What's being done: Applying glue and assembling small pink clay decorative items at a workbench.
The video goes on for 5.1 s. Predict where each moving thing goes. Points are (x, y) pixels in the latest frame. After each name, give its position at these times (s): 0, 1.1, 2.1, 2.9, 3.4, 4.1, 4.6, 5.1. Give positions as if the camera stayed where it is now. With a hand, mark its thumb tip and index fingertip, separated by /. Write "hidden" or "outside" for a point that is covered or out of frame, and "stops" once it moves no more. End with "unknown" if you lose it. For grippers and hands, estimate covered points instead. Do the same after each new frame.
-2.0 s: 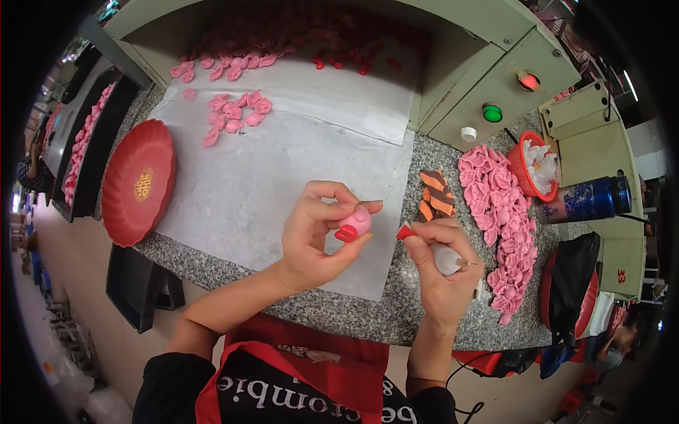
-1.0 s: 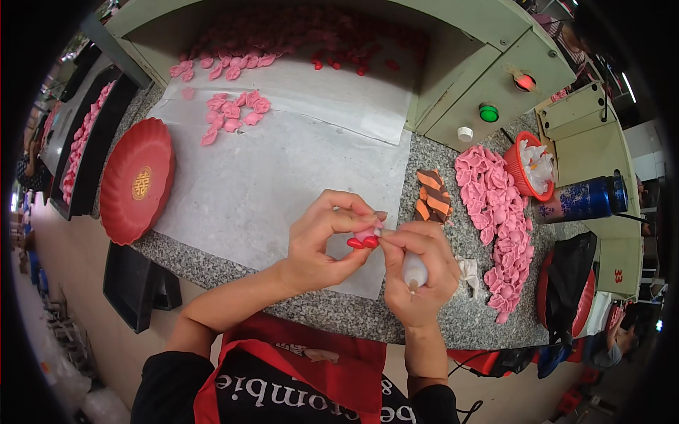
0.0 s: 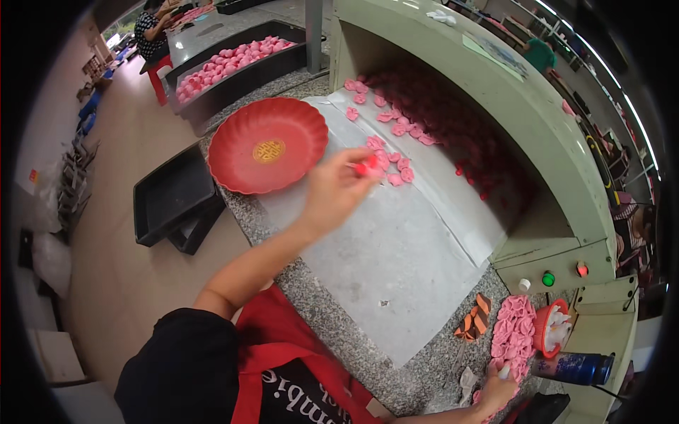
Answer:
small translucent glue bottle: (504, 371) (223, 291) hidden (490, 317) (497, 351) (492, 352) (478, 344) (476, 319)
hollow pink figurine half: hidden hidden hidden hidden (476, 295) (467, 322) (465, 317) (465, 303)
red pair of figurine feet: hidden hidden hidden (475, 299) (485, 326) (478, 327) (471, 325) (469, 310)
left hand: (377, 183)/(372, 158) (379, 95)/(374, 85) (436, 187)/(438, 183) (515, 214)/(517, 208) (479, 291)/(489, 284) (466, 324)/(473, 322) (461, 320)/(472, 310) (460, 304)/(467, 297)
right hand: (496, 367)/(499, 368) (215, 277)/(209, 265) (481, 196)/(491, 187) (469, 304)/(480, 292) (478, 331)/(491, 321) (471, 333)/(483, 325) (457, 329)/(471, 323) (453, 309)/(465, 309)

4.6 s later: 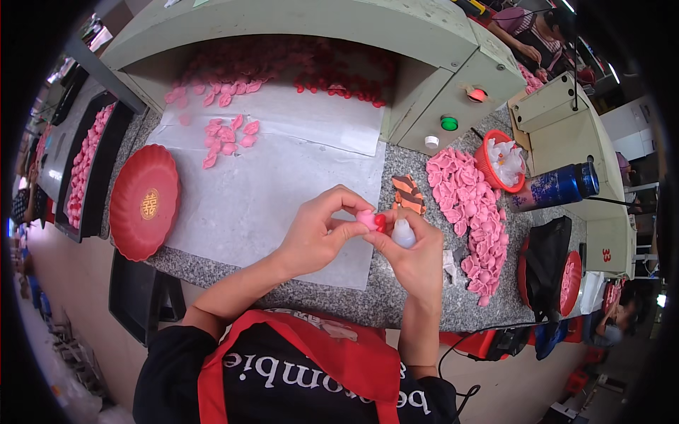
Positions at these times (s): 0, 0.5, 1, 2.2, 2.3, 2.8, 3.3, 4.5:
small translucent glue bottle: (403, 233) (391, 209) (380, 204) (410, 268) (399, 279) (387, 287) (386, 287) hidden
hollow pink figurine half: (366, 219) (366, 203) (360, 192) (357, 224) (357, 227) stops
red pair of figurine feet: (380, 223) (376, 205) (368, 197) (347, 236) stops
left hand: (365, 225)/(368, 209) (360, 207)/(366, 196) (358, 194)/(360, 186) (332, 212)/(357, 208) (333, 213)/(358, 211) (333, 215)/(356, 214) stops
right hand: (369, 234)/(380, 219) (359, 216)/(374, 206) (359, 202)/(370, 194) (396, 268)/(412, 250) (384, 275)/(402, 258) (373, 282)/(383, 266) (371, 276)/(381, 264) unknown

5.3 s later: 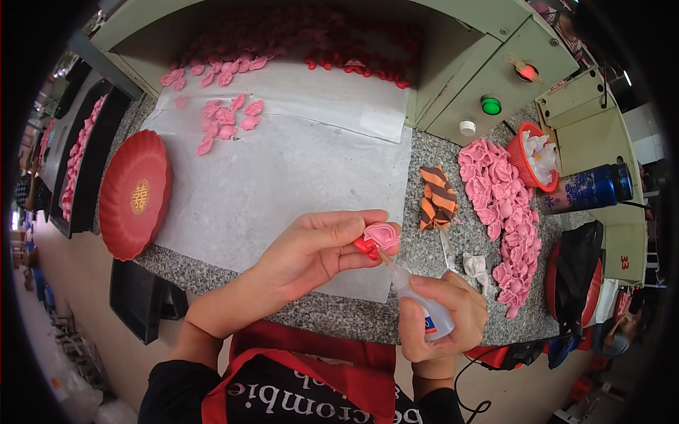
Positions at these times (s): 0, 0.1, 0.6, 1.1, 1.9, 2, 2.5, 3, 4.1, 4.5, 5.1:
small translucent glue bottle: (424, 311) (424, 310) (423, 309) (425, 309) (437, 299) (436, 298) (424, 306) (437, 302) (442, 248) (439, 260) (441, 261)
hollow pink figurine half: (382, 235) (383, 236) (380, 235) (383, 238) (380, 233) (378, 232) (380, 233) (378, 231) (360, 193) (356, 201) (356, 200)
red pair of figurine feet: (366, 247) (366, 247) (365, 246) (368, 249) (368, 246) (367, 245) (368, 247) (366, 244) (352, 205) (348, 213) (347, 212)
left hand: (356, 215)/(384, 217) (357, 217)/(385, 216) (358, 218)/(383, 215) (361, 219)/(386, 218) (358, 217)/(383, 213) (358, 216)/(381, 211) (360, 220)/(382, 213) (353, 215)/(380, 209) (336, 185)/(357, 177) (334, 193)/(353, 185) (332, 192)/(352, 184)
right hand: (402, 293)/(421, 279) (403, 292)/(421, 278) (407, 294)/(417, 281) (411, 294)/(419, 281) (422, 284)/(431, 273) (423, 282)/(431, 272) (408, 288)/(420, 277) (418, 286)/(437, 273) (427, 246)/(435, 223) (425, 257)/(429, 237) (429, 254)/(431, 238)

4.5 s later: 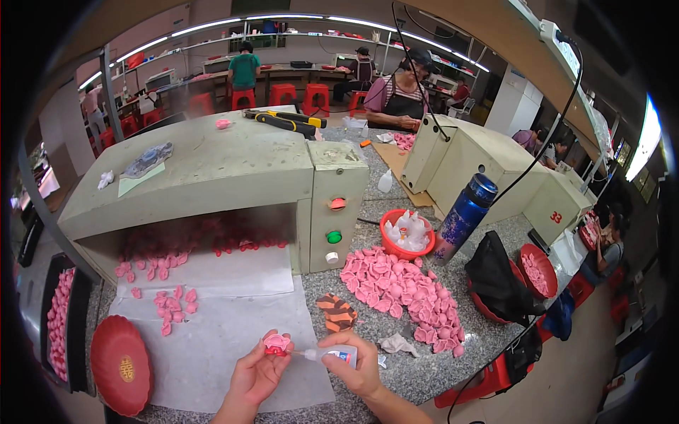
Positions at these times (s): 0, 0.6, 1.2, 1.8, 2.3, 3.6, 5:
small translucent glue bottle: (336, 355) (339, 355) (346, 348) (345, 348) (345, 349) hidden (334, 375)

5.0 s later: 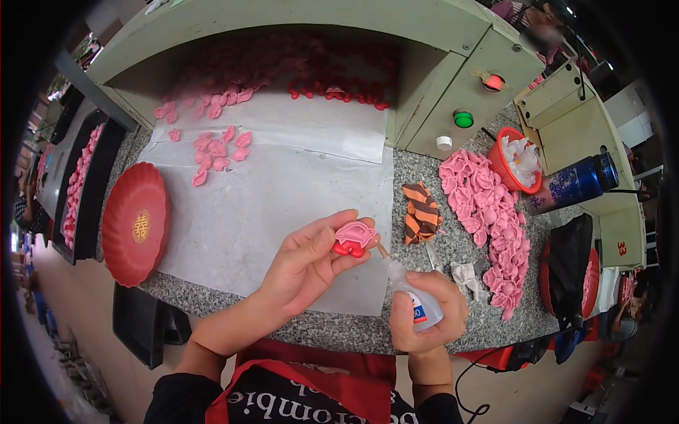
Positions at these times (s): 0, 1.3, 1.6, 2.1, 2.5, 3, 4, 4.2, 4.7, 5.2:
small translucent glue bottle: (417, 300) (431, 297) (420, 304) (419, 301) (418, 301) (417, 303) (415, 307) (415, 308) (410, 315) (405, 314)
right hand: (397, 290)/(416, 272) (410, 291)/(430, 271) (401, 295)/(422, 278) (402, 290)/(422, 274) (401, 295)/(416, 277) (400, 297)/(413, 277) (397, 299)/(409, 282) (397, 301)/(409, 283) (389, 304)/(404, 287) (389, 306)/(400, 289)

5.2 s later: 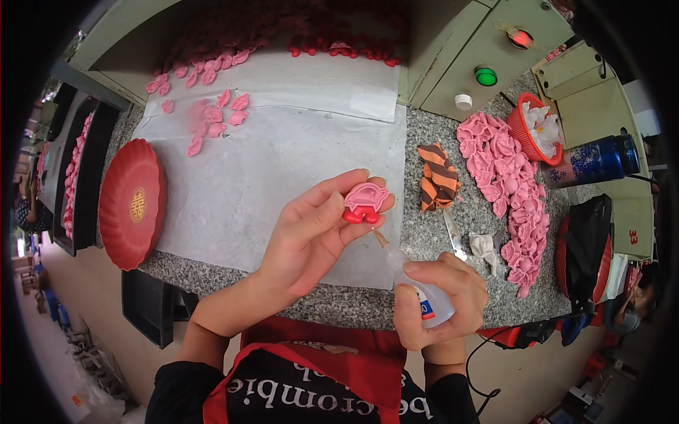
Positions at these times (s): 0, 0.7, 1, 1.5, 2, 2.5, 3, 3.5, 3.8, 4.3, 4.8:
small translucent glue bottle: (423, 296) (505, 207) (503, 213) (491, 220) (494, 254) (441, 266) (458, 223) (431, 270) (419, 269) stops
hollow pink figurine half: (367, 200) (368, 205) (371, 205) (387, 212) (392, 215) (389, 211) (386, 207) (372, 194) (375, 195) stops
red pair of figurine feet: (362, 216) (361, 218) (364, 218) (378, 225) (381, 229) (380, 227) (376, 220) (365, 210) (367, 211) stops
domed pink figurine half: hidden (489, 195) (470, 204) (476, 216) (457, 223) (403, 227) (436, 209) stops
right hand: (406, 285)/(419, 267) (491, 201)/(503, 193) (481, 202)/(480, 203) (476, 219)/(481, 208) (456, 232)/(469, 209) (401, 239)/(417, 213) (441, 214)/(450, 196) (412, 262)/(442, 231) (405, 263)/(427, 239) (406, 261)/(423, 239) (411, 264)/(427, 241)

